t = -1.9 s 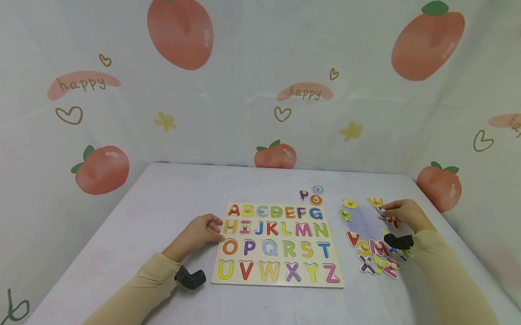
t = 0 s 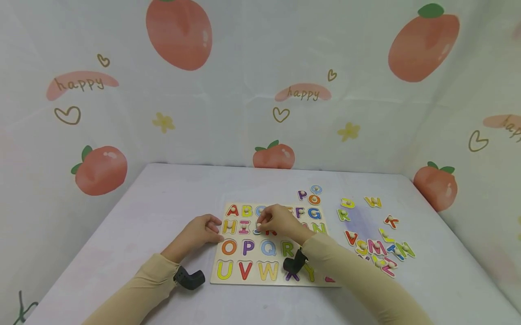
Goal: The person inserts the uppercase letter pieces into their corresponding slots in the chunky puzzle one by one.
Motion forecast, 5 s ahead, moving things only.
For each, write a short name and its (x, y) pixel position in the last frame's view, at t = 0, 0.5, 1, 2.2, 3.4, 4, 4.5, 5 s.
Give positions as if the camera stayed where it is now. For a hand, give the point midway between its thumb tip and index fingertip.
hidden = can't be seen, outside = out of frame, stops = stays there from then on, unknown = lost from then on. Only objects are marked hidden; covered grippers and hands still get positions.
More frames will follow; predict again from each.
red letter K piece: (392, 221) (392, 221) (392, 221) (392, 221) hidden (369, 198) (322, 191) (288, 209)
right hand: (255, 228) (255, 230) (255, 230) (357, 196) unknown

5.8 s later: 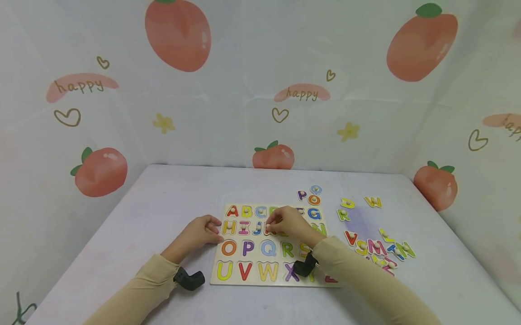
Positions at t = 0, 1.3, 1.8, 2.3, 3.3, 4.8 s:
yellow letter L piece: (386, 235) (386, 235) (386, 235) (386, 235) (384, 233) (297, 213)
right hand: (265, 228) (293, 202) (342, 191) (372, 213) (382, 234) (295, 213)

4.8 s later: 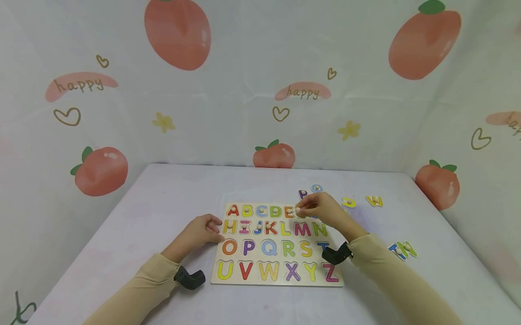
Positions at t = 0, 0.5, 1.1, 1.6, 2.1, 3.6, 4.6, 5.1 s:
yellow letter L piece: (298, 212) (284, 226) stops
pink letter M piece: (378, 246) (378, 246) (378, 246) (378, 246) (378, 246) (376, 246) (341, 214) (309, 218)
right hand: (296, 213) (282, 227) (280, 230) (279, 230) (295, 219) (377, 249) (341, 216) (309, 221)

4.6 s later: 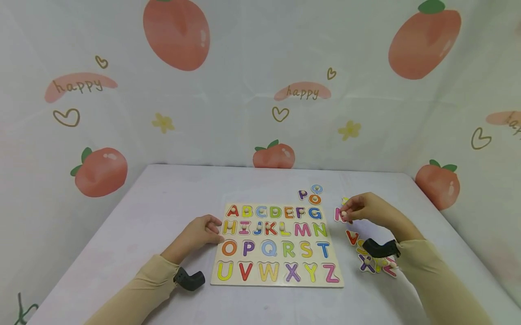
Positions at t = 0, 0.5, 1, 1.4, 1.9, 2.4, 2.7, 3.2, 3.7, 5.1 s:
pink letter M piece: (341, 214) (309, 218) (301, 227) stops
green letter N piece: (407, 249) (407, 249) (407, 249) (407, 249) (407, 249) (407, 249) (407, 249) (407, 249) (407, 249) (376, 218)
right hand: (341, 217) (309, 221) (301, 229) (300, 229) (299, 231) (300, 227) (311, 216) (352, 199) (391, 221) (374, 221)

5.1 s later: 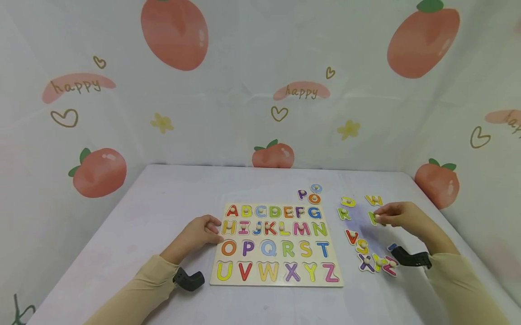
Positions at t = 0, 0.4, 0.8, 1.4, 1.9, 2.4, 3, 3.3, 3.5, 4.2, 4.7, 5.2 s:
green letter N piece: (375, 218) (331, 215) (318, 229) stops
orange letter O piece: (314, 199) (314, 199) (314, 199) (314, 199) (314, 199) (314, 199) (314, 199) (314, 198) (314, 198) (266, 206) (229, 246) (228, 247)
right hand: (374, 220) (332, 216) (317, 228) (317, 230) (316, 230) (319, 205) (312, 197) (311, 199) (311, 198) (261, 208) (226, 247) (223, 250)

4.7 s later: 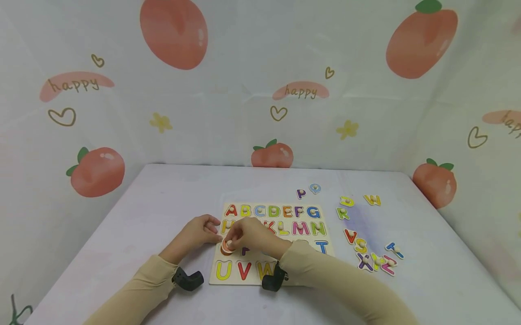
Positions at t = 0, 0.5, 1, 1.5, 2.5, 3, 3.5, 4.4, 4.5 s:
purple letter P piece: (300, 193) (300, 193) (300, 193) (300, 193) (300, 193) (300, 193) (301, 192) (288, 188) (285, 189)
right hand: (225, 247) (222, 250) (222, 250) (235, 235) (328, 189) (303, 189) (299, 191) (286, 189) (282, 190)

